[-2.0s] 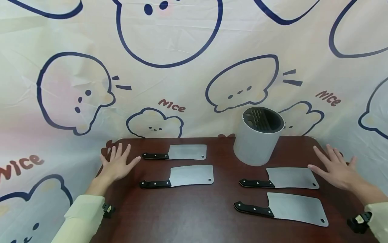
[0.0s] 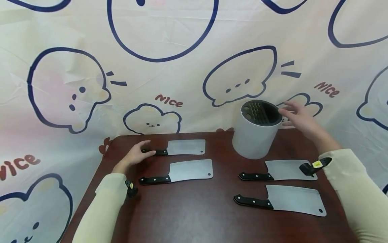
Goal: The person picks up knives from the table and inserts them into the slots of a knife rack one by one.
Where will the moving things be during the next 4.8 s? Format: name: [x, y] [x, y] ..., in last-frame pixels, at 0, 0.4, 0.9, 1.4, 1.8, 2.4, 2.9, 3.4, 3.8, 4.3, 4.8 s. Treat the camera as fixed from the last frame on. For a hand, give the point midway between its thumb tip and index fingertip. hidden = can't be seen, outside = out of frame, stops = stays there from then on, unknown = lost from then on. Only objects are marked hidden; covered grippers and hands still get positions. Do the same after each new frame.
black-handled steel cleaver: [173, 149] [173, 149] [173, 149] [173, 150] [173, 149] [174, 144] [175, 139] [176, 135] [175, 132] [172, 132] [171, 132]
left hand: [149, 146] [148, 150] [149, 153] [149, 155] [149, 154] [148, 143] [148, 132] [149, 121] [153, 114] [157, 106] [162, 104]
right hand: [278, 105] [274, 108] stops

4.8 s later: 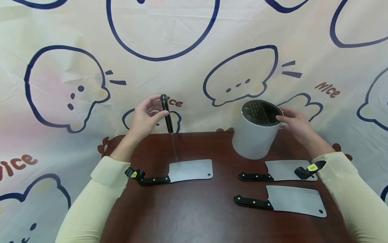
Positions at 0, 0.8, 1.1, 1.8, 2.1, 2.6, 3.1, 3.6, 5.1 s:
black-handled steel cleaver: [171, 132] [187, 123] [199, 120] [218, 119] [224, 118] [229, 118] [230, 119] [232, 119] [248, 91]
left hand: [162, 104] [183, 92] [195, 88] [214, 86] [222, 83] [229, 84] [229, 85] [211, 97] [150, 163]
right hand: [272, 111] [279, 98] [268, 98] [234, 103] [230, 103] [227, 105] [228, 107] [229, 106] [250, 73]

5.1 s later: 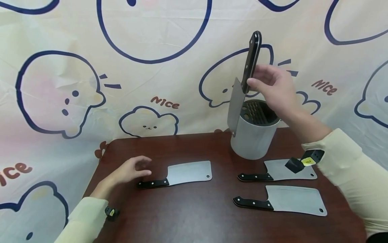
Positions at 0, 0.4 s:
black-handled steel cleaver: [243, 92] [253, 79]
left hand: [148, 166] [146, 175]
right hand: [244, 73] [257, 61]

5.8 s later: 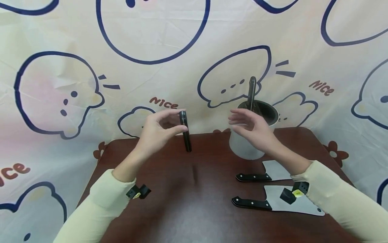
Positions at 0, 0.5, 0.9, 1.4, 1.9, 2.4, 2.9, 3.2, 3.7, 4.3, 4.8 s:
black-handled steel cleaver: [189, 150] [203, 144] [213, 144] [216, 145] [219, 143] [228, 131] [240, 116] [251, 106] [269, 93] [287, 79] [284, 76]
left hand: [183, 120] [197, 114] [210, 114] [214, 113] [212, 112] [198, 122] [201, 143] [209, 149] [231, 164] [239, 177] [241, 180]
right hand: [227, 120] [210, 125] [209, 129] [211, 131] [214, 127] [228, 114] [242, 97] [256, 83] [276, 68] [295, 54] [291, 53]

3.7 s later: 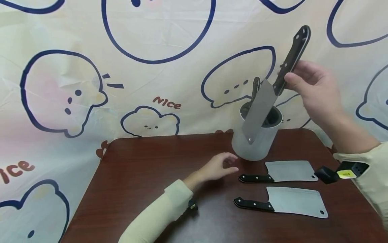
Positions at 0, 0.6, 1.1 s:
black-handled steel cleaver: [273, 94] [292, 80] [289, 77]
left hand: [234, 164] [241, 178] [243, 180]
right hand: [281, 69] [301, 54] [296, 54]

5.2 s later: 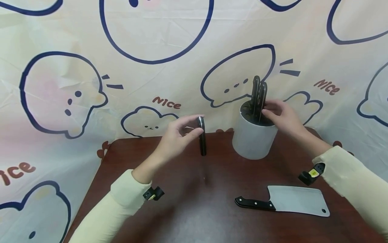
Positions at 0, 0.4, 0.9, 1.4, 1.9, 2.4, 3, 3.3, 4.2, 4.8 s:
black-handled steel cleaver: [204, 154] [197, 151] [204, 147] [211, 144] [219, 140] [224, 141] [226, 142] [229, 143] [253, 143] [272, 142]
left hand: [200, 123] [195, 120] [197, 114] [205, 109] [215, 107] [220, 107] [220, 106] [212, 109] [220, 155] [238, 187]
right hand: [260, 105] [266, 110] [250, 116] [233, 119] [220, 122] [219, 124] [221, 124] [226, 124] [256, 122] [278, 121]

